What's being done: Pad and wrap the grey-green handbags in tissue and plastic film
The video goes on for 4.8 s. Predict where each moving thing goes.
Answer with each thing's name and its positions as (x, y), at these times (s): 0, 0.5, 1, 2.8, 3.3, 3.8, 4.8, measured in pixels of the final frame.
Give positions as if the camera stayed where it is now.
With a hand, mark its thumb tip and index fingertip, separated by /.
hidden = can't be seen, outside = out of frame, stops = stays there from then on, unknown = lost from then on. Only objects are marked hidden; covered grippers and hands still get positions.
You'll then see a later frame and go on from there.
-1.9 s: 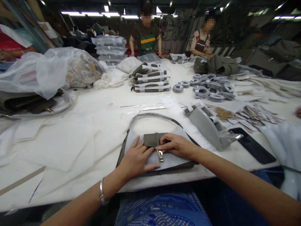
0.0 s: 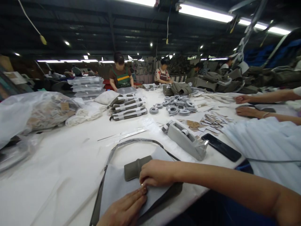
flat white rectangular foam pad: hidden hidden (174, 108) hidden hidden (142, 185) (142, 185)
right hand: (144, 186)/(142, 187) (183, 122)/(183, 123) (182, 115)/(180, 112) (213, 161)/(207, 157) outside unknown

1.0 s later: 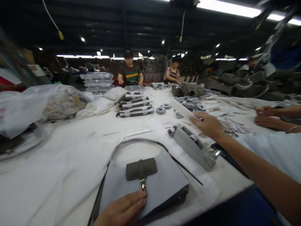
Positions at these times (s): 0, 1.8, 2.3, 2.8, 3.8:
grey-green handbag with tissue under its flap: (142, 183) hidden hidden (142, 190) (142, 195)
flat white rectangular foam pad: (183, 110) hidden hidden (143, 189) (143, 188)
right hand: (191, 119)/(189, 115) (226, 176)/(218, 170) outside unknown

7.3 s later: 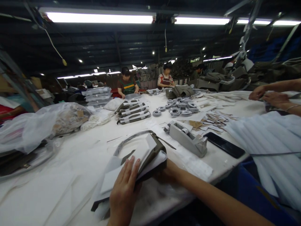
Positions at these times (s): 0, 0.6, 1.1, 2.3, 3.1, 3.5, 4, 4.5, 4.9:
grey-green handbag with tissue under its flap: (134, 166) (139, 174) (135, 182) (136, 179) (136, 181) (136, 178) (135, 180) stops
flat white rectangular foam pad: (126, 168) (139, 175) (137, 183) (136, 179) stops
translucent white wrapping strip: hidden (180, 195) hidden (169, 184) (171, 190) (166, 181) (169, 180) (170, 184) (166, 182)
left hand: (133, 177)/(138, 161) (146, 185)/(156, 173) (151, 195)/(155, 179) (145, 188)/(153, 174) (144, 200)/(158, 176) (146, 196)/(159, 176) (146, 194)/(159, 176) (144, 198)/(159, 175) (144, 198)/(159, 175)

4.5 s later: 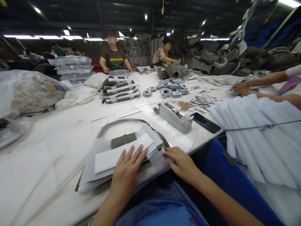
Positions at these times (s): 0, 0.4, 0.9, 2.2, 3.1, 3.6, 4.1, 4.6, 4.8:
translucent white wrapping strip: (156, 156) (153, 154) (154, 156) (158, 154) (154, 157) (156, 161) (155, 154) (159, 168) (158, 164)
left hand: (132, 168)/(147, 149) (133, 168)/(147, 149) (133, 169)/(146, 148) (136, 162)/(148, 150) (135, 165)/(146, 148) (133, 169)/(147, 149) (148, 159)/(150, 146) stops
right hand: (169, 160)/(162, 155) (166, 163)/(162, 165) (174, 185)/(170, 187) (138, 137)/(139, 138) (162, 160)/(150, 160) (162, 167)/(153, 166) (161, 167)/(152, 167) (171, 197)/(165, 170) (167, 177)/(169, 163)

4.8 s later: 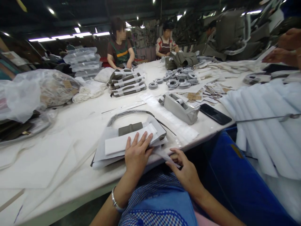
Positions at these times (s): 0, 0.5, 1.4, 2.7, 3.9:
translucent white wrapping strip: (161, 152) (164, 163) (162, 164) (152, 135) (152, 134)
left hand: (151, 147)/(152, 134) (151, 147)/(152, 135) (152, 147)/(152, 135) (146, 147)/(149, 141) (143, 147)/(150, 137)
right hand: (168, 162)/(170, 151) (171, 174)/(169, 162) (168, 166)/(158, 164) (149, 135)/(150, 135) (180, 101)/(185, 105)

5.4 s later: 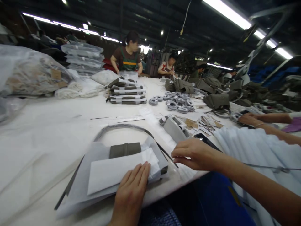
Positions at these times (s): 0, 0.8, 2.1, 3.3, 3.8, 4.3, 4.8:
grey-green handbag with tissue under its flap: (120, 169) (117, 171) (123, 169) (130, 159) (127, 153) (125, 147) (122, 141)
flat white rectangular foam pad: (122, 170) (122, 172) (125, 170) (132, 157) (127, 150) (123, 143) (118, 135)
translucent white wrapping strip: (152, 163) (151, 166) (151, 163) (156, 152) (150, 143) (145, 133) (140, 124)
translucent white wrapping strip: hidden hidden hidden hidden (186, 156) (176, 153) (167, 186)
left hand: (143, 181)/(149, 165) (145, 181)/(149, 170) (142, 179)/(149, 168) (101, 187)/(114, 170) unknown
right hand: (175, 160)/(175, 160) (145, 158)/(147, 156) (142, 144)/(139, 142) (145, 184)/(145, 177) (142, 184)/(140, 170) (178, 155)/(176, 154) (158, 174)/(154, 163)

